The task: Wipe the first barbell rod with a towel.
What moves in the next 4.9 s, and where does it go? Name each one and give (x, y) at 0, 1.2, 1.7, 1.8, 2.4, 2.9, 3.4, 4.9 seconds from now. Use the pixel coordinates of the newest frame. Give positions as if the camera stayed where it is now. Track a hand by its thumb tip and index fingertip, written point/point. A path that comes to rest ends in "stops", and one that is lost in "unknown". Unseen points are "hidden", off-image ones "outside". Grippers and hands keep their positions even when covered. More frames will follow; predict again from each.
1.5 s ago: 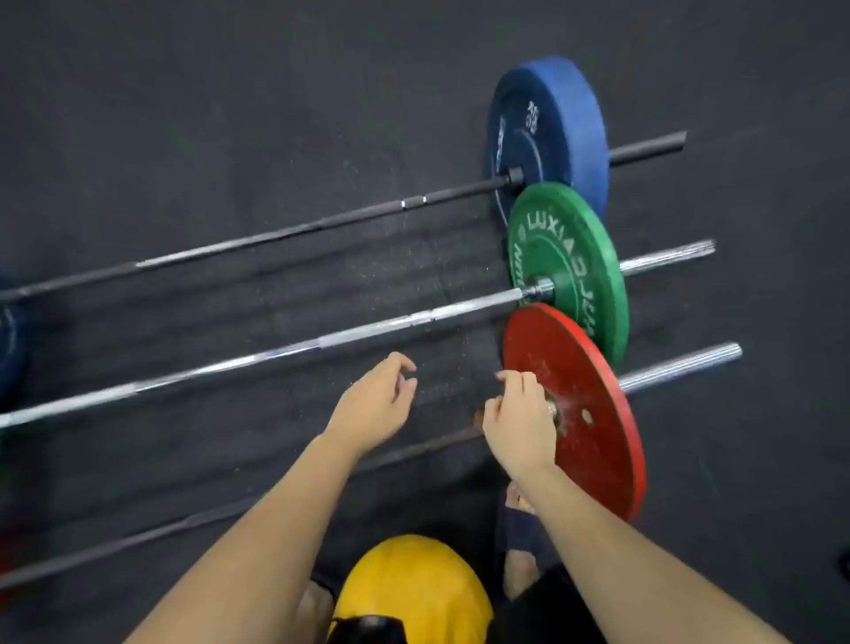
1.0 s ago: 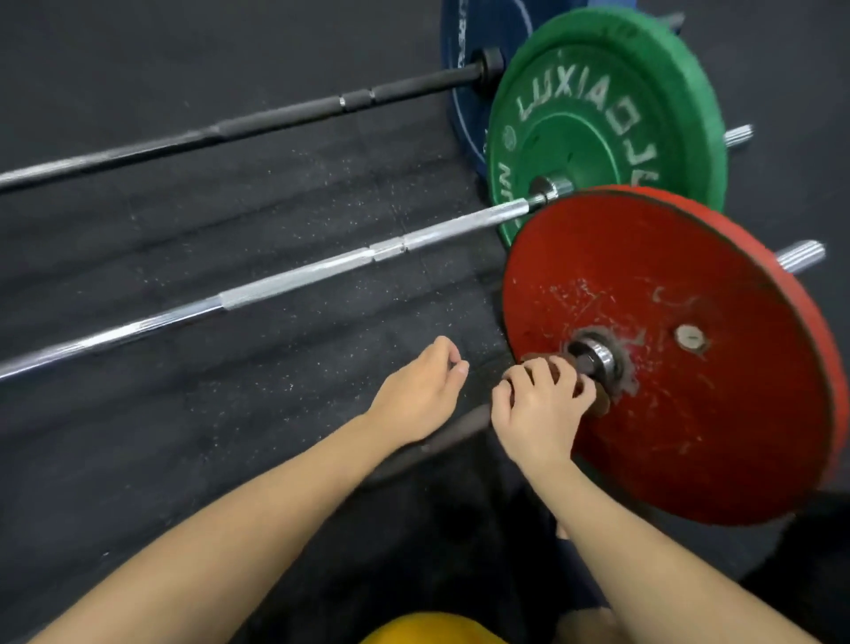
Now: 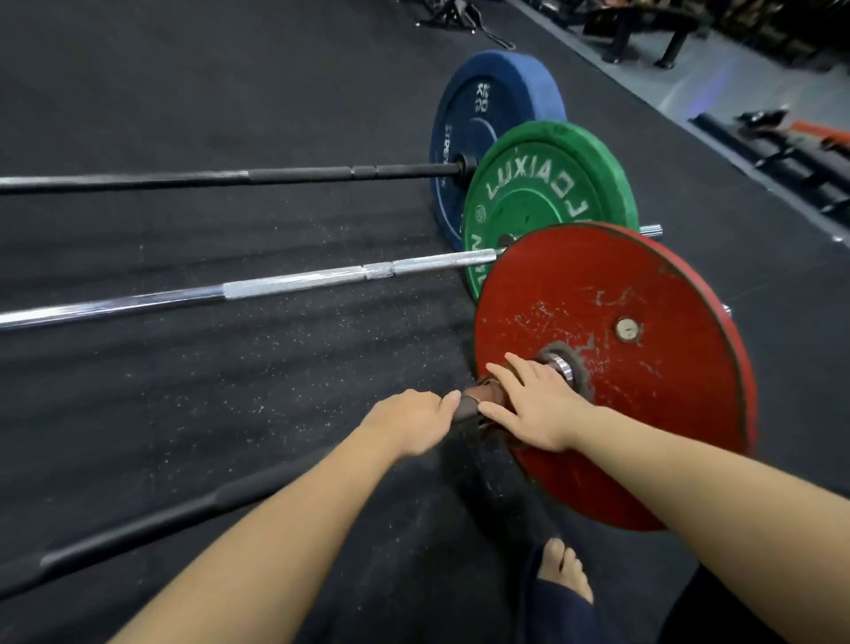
brown towel: (494, 392) (522, 374) (515, 387) (515, 392) (495, 398) (478, 404) (472, 406) (480, 413)
left hand: (455, 390)/(435, 427) (454, 385)/(433, 424) (450, 386)/(432, 424) (449, 386)/(433, 422) (453, 384)/(433, 428) (449, 383)/(432, 423) (442, 384)/(433, 418) (395, 409)/(379, 441)
right hand: (483, 406)/(492, 364) (552, 344)/(549, 320) (525, 414)/(518, 360) (534, 425)/(512, 356) (515, 411)/(498, 382) (491, 406)/(480, 388) (489, 413)/(476, 394) (484, 428)/(470, 398)

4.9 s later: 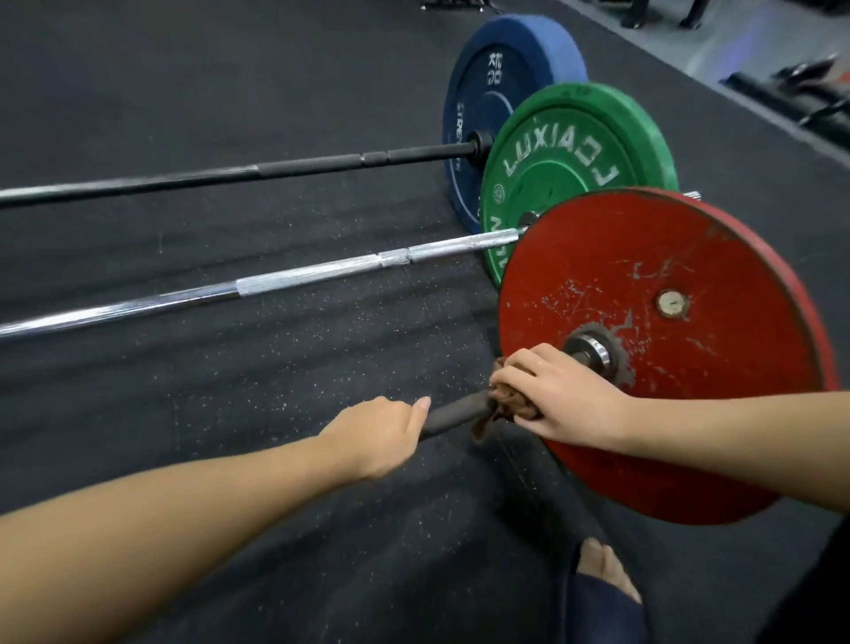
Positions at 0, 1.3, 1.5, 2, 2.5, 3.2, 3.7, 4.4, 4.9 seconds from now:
brown towel: (510, 401) (469, 418) (500, 406) (475, 414) (478, 414) (440, 429) (471, 415) (440, 432) (451, 424)
left hand: (417, 401)/(403, 435) (415, 398)/(398, 443) (412, 402)/(392, 448) (394, 411)/(397, 427) (394, 410)/(396, 430) (330, 427)/(324, 454) (315, 441)/(320, 458) (332, 428)/(294, 488) (327, 427)/(298, 477)
right hand: (514, 417)/(497, 386) (477, 436)/(453, 402) (511, 418)/(484, 383) (477, 426)/(453, 391) (480, 430)/(451, 390) (450, 443)/(417, 406) (485, 420)/(454, 399) (453, 438)/(433, 412) (463, 442)/(444, 411)

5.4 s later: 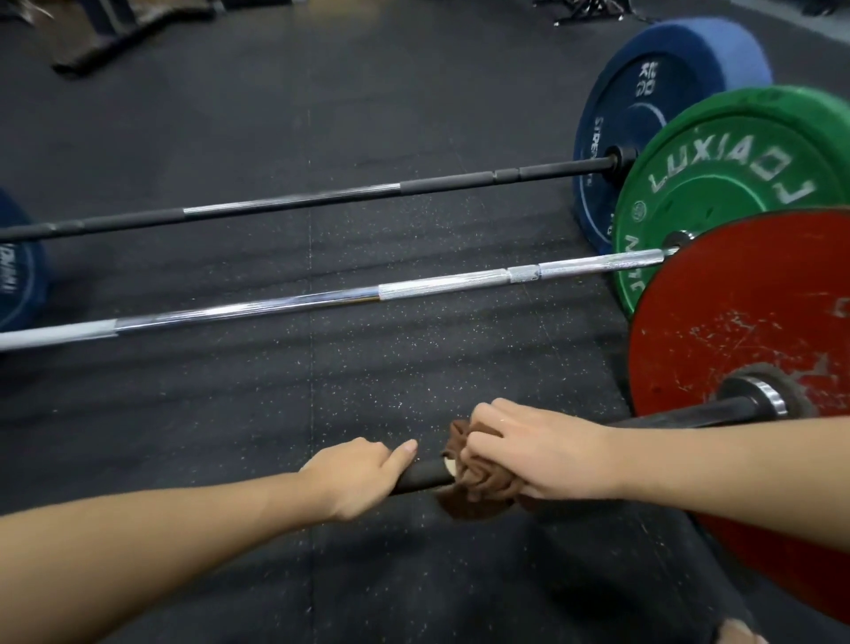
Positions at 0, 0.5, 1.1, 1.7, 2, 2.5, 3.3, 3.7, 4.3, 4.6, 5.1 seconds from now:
brown towel: (481, 475) (468, 473) (422, 481) (406, 488) (433, 486) (374, 498) (384, 497) (277, 512) (287, 512) (281, 516) (222, 519)
left hand: (412, 434)/(379, 486) (412, 438)/(380, 484) (382, 447)/(368, 474) (371, 443)/(348, 481) (307, 454)/(273, 500) (299, 452)/(276, 496) (303, 451)/(269, 501) (230, 472)/(205, 513) (210, 485)/(195, 513) (213, 484)/(196, 514) (199, 503)/(193, 514)
right hand: (505, 481)/(481, 455) (480, 482)/(468, 458) (440, 491)/(420, 465) (411, 499)/(395, 464) (438, 493)/(425, 461) (390, 504)/(367, 472) (383, 506)/(378, 473) (280, 519)/(272, 478) (282, 513)/(282, 480) (278, 520)/(277, 483) (224, 522)/(223, 487)

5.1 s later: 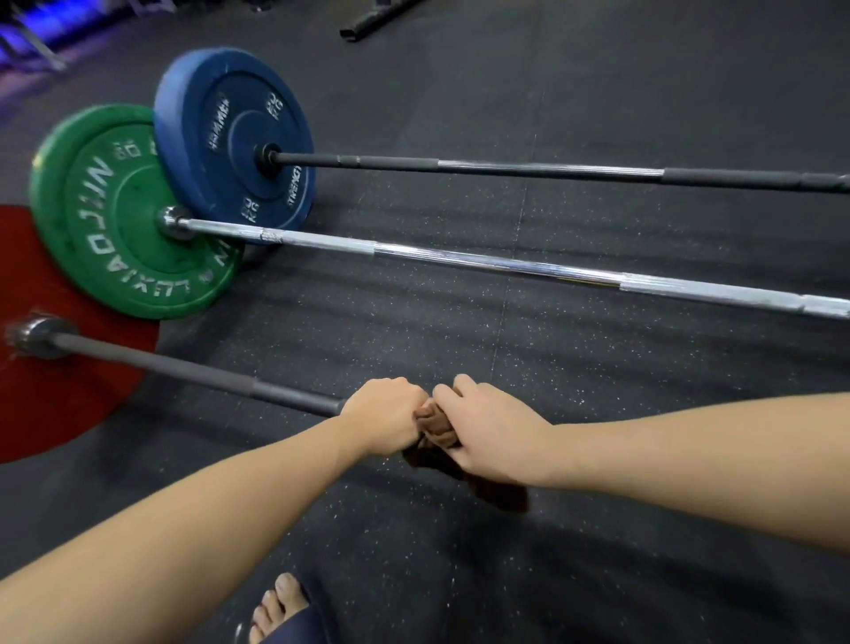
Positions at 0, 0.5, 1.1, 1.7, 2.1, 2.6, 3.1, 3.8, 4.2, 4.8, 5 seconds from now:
brown towel: (440, 436) (458, 444) (463, 446) (460, 448) (431, 437) (392, 423) (411, 436) (398, 435) (404, 436) (406, 431) (392, 426)
left hand: (416, 414)/(411, 421) (386, 392)/(363, 409) (386, 389)/(361, 408) (383, 394)/(365, 414) (381, 407)/(363, 424) (384, 396)/(370, 411) (360, 381)/(361, 394) (292, 382)/(228, 385) (269, 372)/(221, 389) (276, 377)/(222, 387) (276, 378)/(227, 386)
right hand: (442, 439)/(445, 409) (453, 448)/(454, 418) (460, 456)/(465, 428) (457, 455)/(461, 423) (440, 444)/(437, 411) (401, 430)/(407, 394) (408, 435)/(414, 407) (384, 428)/(395, 408) (409, 442)/(400, 417) (401, 432)/(401, 407) (383, 428)/(388, 402)

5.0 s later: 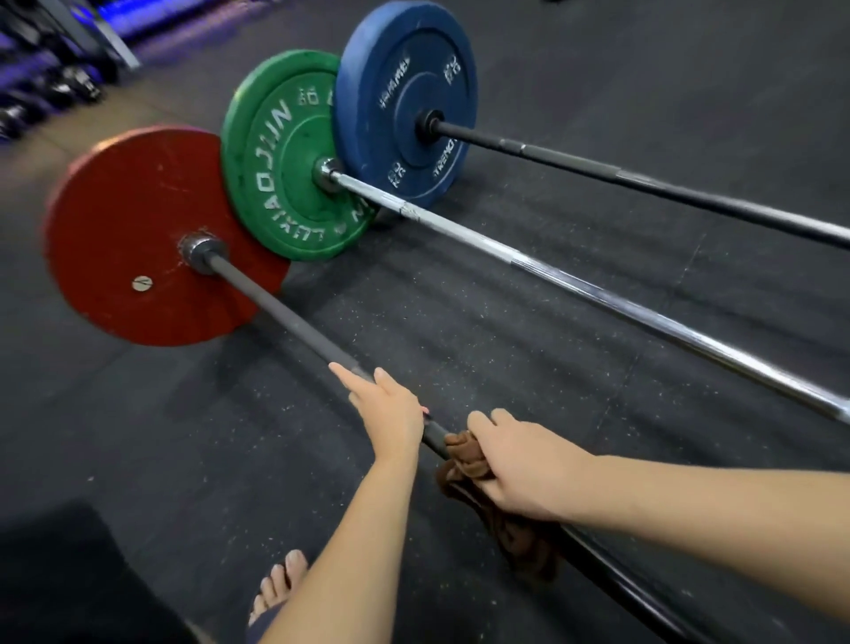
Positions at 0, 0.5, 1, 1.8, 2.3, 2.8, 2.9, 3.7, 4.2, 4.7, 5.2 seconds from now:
brown towel: (475, 475) (454, 458) (432, 433) (419, 399) (437, 410) (442, 416) (442, 426) (407, 388) (378, 368) (356, 356) (348, 345)
left hand: (375, 372)/(331, 362) (378, 373)/(329, 364) (354, 392)/(328, 363) (413, 364)/(410, 386) (444, 377)/(429, 384) (472, 401)/(456, 408) (460, 394)/(444, 400) (418, 359)/(408, 364) (385, 356)/(379, 346) (354, 339)/(356, 329) (348, 317)/(341, 321)
right hand: (466, 474)/(479, 446) (450, 459)/(460, 432) (401, 429)/(436, 403) (491, 451)/(499, 484) (504, 464)/(505, 473) (496, 458)/(502, 480) (497, 470)/(503, 474) (463, 432)/(457, 442) (469, 434)/(461, 434) (435, 421)/(427, 381) (438, 415)/(420, 412)

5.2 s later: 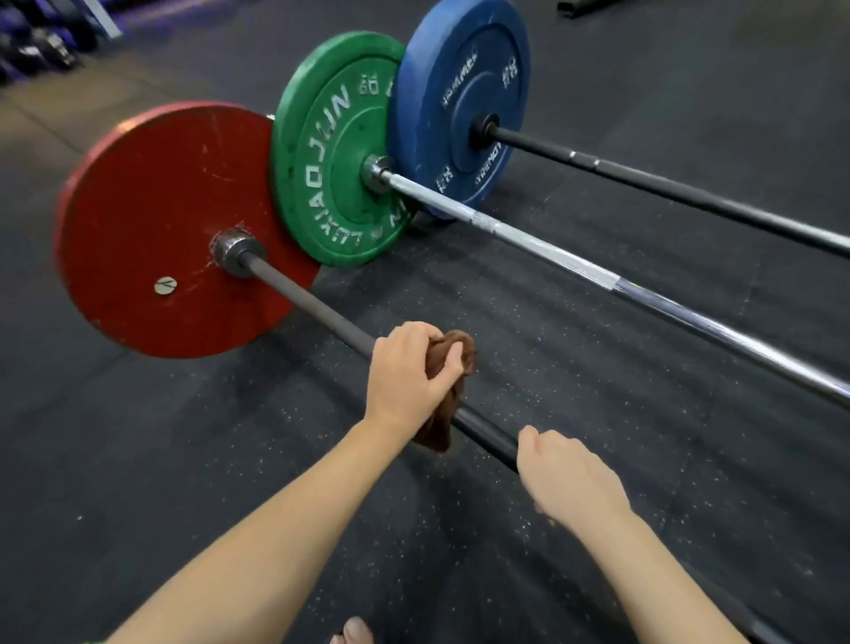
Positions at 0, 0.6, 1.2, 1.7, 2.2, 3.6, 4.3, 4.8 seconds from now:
brown towel: (448, 378) (415, 358) (385, 339) (407, 370) (425, 374) (318, 290) (285, 270) (309, 295)
left hand: (452, 346)/(434, 348) (421, 323)/(401, 325) (384, 299)/(367, 295) (395, 321)/(397, 311) (408, 340)/(409, 331) (315, 271)/(309, 267) (286, 246)/(277, 251) (313, 260)/(302, 264)
right hand: (559, 466)/(539, 462) (515, 442)/(511, 438) (517, 444)/(519, 446) (509, 445)/(513, 438) (525, 439)/(514, 445) (403, 347)/(400, 365) (403, 350)/(403, 317) (396, 336)/(393, 341)

